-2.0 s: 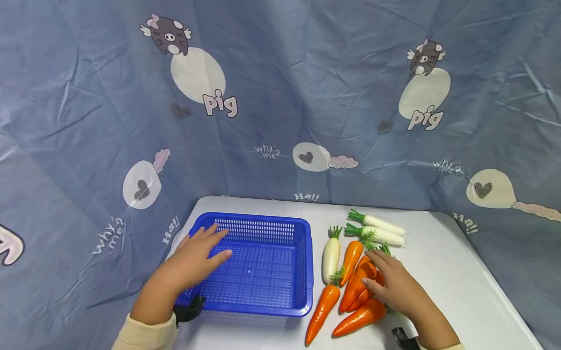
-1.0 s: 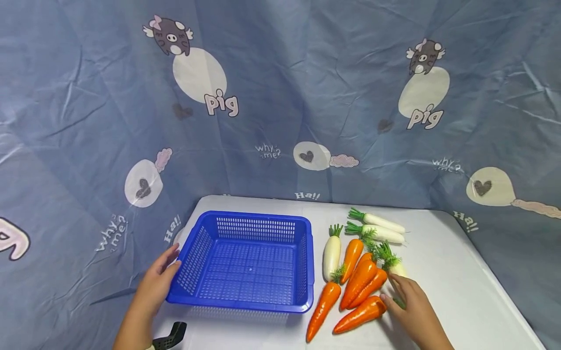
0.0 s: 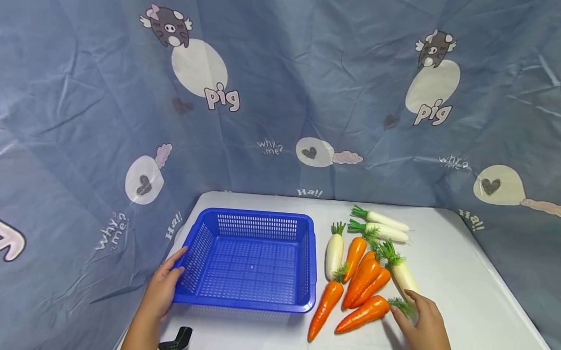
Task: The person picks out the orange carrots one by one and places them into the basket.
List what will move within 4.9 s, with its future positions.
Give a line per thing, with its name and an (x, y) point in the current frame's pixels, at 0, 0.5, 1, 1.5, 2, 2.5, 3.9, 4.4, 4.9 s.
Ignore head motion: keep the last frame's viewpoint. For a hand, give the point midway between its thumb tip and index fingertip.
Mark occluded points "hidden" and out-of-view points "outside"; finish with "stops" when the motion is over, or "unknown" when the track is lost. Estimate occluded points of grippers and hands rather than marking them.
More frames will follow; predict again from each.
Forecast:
orange toy carrot: (366, 313) (366, 313) (366, 313) (366, 313) (366, 316) (368, 317) (370, 309) (367, 304) (358, 300)
left hand: (179, 257) (178, 256) (177, 257) (177, 256) (177, 256) (177, 257) (177, 256) (179, 254) (182, 246)
right hand: (392, 299) (395, 307) (390, 312) (374, 308) (367, 302) (366, 301) (369, 290) (367, 285) (357, 279)

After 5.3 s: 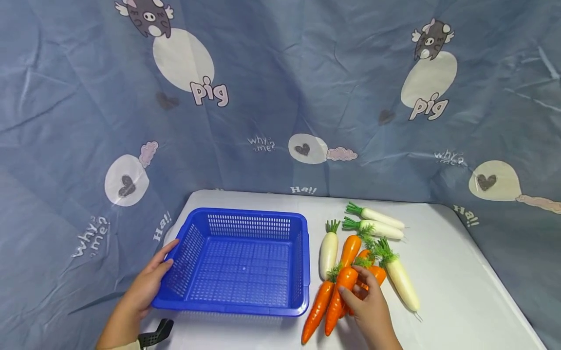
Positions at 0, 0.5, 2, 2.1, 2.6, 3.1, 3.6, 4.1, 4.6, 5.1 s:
orange toy carrot: (340, 297) (326, 290) (303, 291) (301, 293) (290, 292) (282, 290) (275, 285) (263, 279) (255, 272) (241, 265)
right hand: (339, 275) (324, 269) (299, 265) (296, 266) (284, 266) (277, 264) (270, 258) (259, 253) (251, 247) (237, 239)

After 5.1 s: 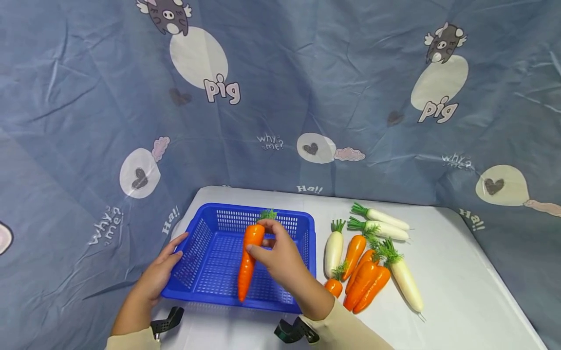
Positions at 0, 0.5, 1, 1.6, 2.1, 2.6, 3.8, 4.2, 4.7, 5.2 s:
orange toy carrot: (250, 259) (240, 249) (225, 246) (220, 250) (220, 251) (213, 262) stops
right hand: (246, 234) (235, 227) (220, 225) (214, 231) (218, 234) (217, 237) (233, 233) (241, 235) (254, 239) (262, 244)

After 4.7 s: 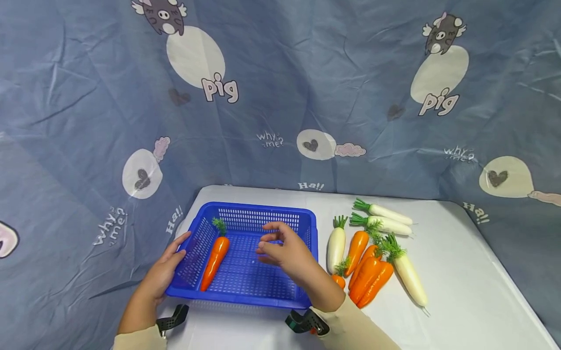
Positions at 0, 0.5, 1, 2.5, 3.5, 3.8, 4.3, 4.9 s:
right hand: (255, 237) (264, 241) (274, 247) (304, 249) (321, 255) (327, 257) (332, 259) (342, 262)

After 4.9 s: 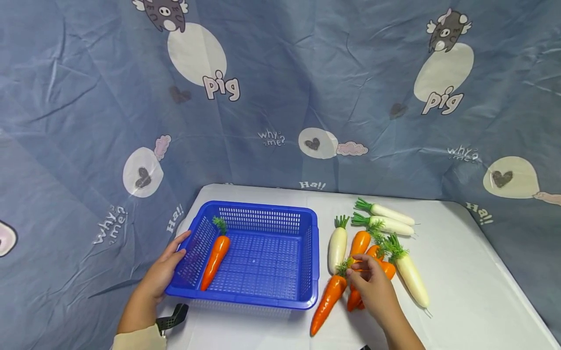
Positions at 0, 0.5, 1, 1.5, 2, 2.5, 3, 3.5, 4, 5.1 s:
right hand: (343, 262) (358, 263) (372, 266) (376, 268) (377, 269) (376, 266) (377, 267) (380, 270) (382, 272) (384, 274)

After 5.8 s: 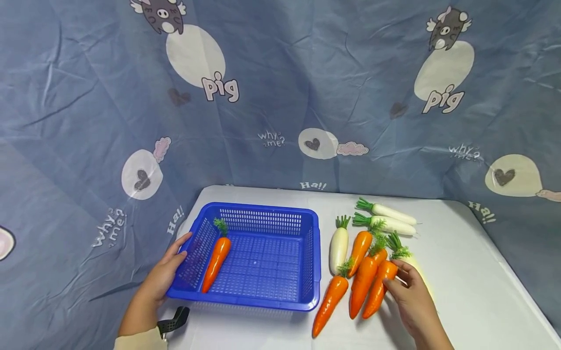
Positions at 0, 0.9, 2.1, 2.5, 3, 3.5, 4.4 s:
orange toy carrot: (380, 287) (369, 282) (354, 277) (342, 274) (333, 274) (325, 276) (319, 274)
right hand: (380, 269) (369, 264) (355, 257) (342, 254) (331, 254) (325, 254) (318, 251)

